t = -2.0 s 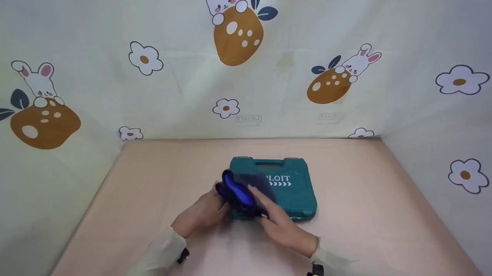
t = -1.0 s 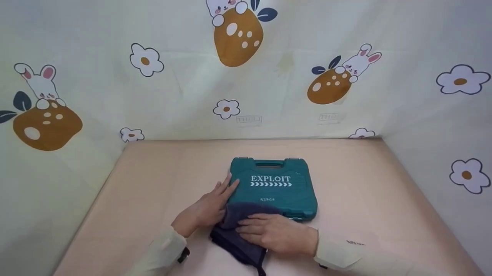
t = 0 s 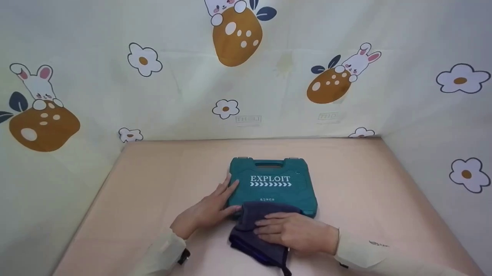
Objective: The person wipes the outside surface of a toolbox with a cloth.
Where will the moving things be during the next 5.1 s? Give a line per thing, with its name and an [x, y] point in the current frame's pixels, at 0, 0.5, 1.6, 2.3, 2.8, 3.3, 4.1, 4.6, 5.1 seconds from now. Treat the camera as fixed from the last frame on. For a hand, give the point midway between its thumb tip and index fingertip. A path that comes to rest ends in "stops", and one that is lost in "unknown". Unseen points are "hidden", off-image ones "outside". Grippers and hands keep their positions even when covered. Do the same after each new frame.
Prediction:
dark blue folded cloth: [264, 233] [274, 232] [299, 233] [308, 231] [317, 229] [301, 208] [303, 167] [267, 177] [248, 180]
right hand: [262, 242] [273, 242] [298, 243] [310, 240] [323, 235] [312, 214] [301, 166] [258, 187] [260, 204]

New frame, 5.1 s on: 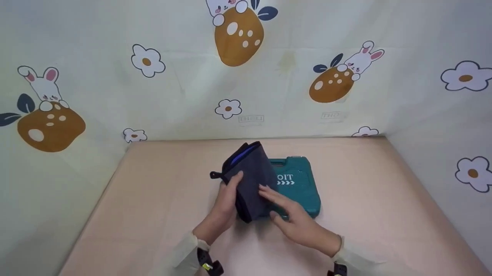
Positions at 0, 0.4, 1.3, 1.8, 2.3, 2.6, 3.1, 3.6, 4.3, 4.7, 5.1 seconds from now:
dark blue folded cloth: [251, 179] [211, 165] [224, 166] [226, 167] [226, 172] [225, 175] [225, 181] [225, 185] stops
left hand: [236, 171] [198, 161] [215, 165] [223, 167] [222, 173] [221, 178] [222, 186] [223, 192] stops
right hand: [262, 203] [294, 199] stops

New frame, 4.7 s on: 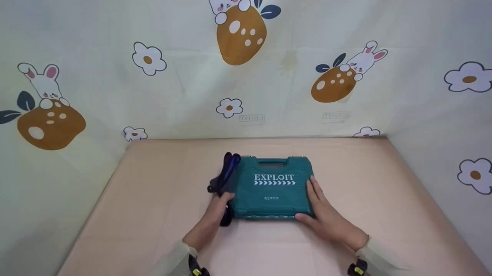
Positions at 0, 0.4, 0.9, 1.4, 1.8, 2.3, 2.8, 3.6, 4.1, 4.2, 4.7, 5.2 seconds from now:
dark blue folded cloth: [226, 186] [226, 187] [226, 188] [225, 189] [222, 191] [218, 190] [217, 186] [249, 192] [277, 210] [276, 210] [296, 216] [304, 225]
left hand: [223, 194] [224, 194] [225, 194] [223, 195] [218, 196] [210, 191] [207, 185] [234, 185] [263, 200] [263, 200] [270, 177] [274, 162]

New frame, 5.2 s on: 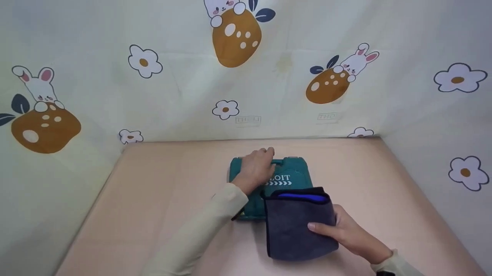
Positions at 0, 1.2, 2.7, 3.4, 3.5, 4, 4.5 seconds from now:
dark blue folded cloth: [301, 224] [301, 230] [364, 159] [352, 169] [351, 171] [344, 172] [336, 164]
left hand: [271, 163] [266, 164] [272, 181] [275, 219] [275, 223] [276, 220] [281, 213]
right hand: [302, 215] [301, 223] [370, 160] [358, 167] [355, 168] [348, 169] [337, 161]

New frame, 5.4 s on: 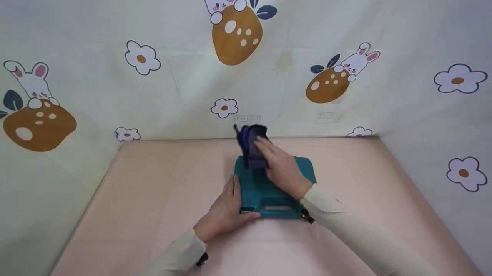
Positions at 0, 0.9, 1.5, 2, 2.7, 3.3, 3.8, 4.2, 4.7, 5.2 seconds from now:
dark blue folded cloth: [254, 147] [254, 167] [260, 165] [265, 164] [291, 162] [301, 169] [307, 179] [310, 187] [296, 185] [270, 183]
right hand: [258, 155] [245, 174] unknown

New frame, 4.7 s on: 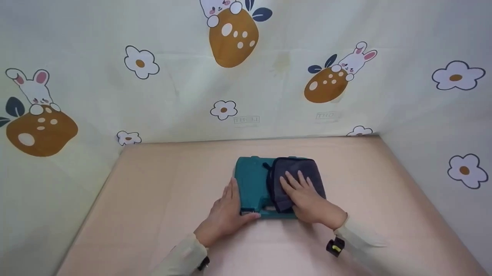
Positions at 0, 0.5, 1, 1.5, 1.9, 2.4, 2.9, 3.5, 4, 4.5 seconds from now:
dark blue folded cloth: [296, 185] [270, 184] [260, 187] [260, 194] [262, 198] [267, 203] [285, 206] [300, 202] [318, 194] [342, 189]
right hand: [284, 193] [260, 192] [249, 196] [255, 206] [266, 210] [276, 216] [293, 217] [313, 209] [320, 201] [345, 200]

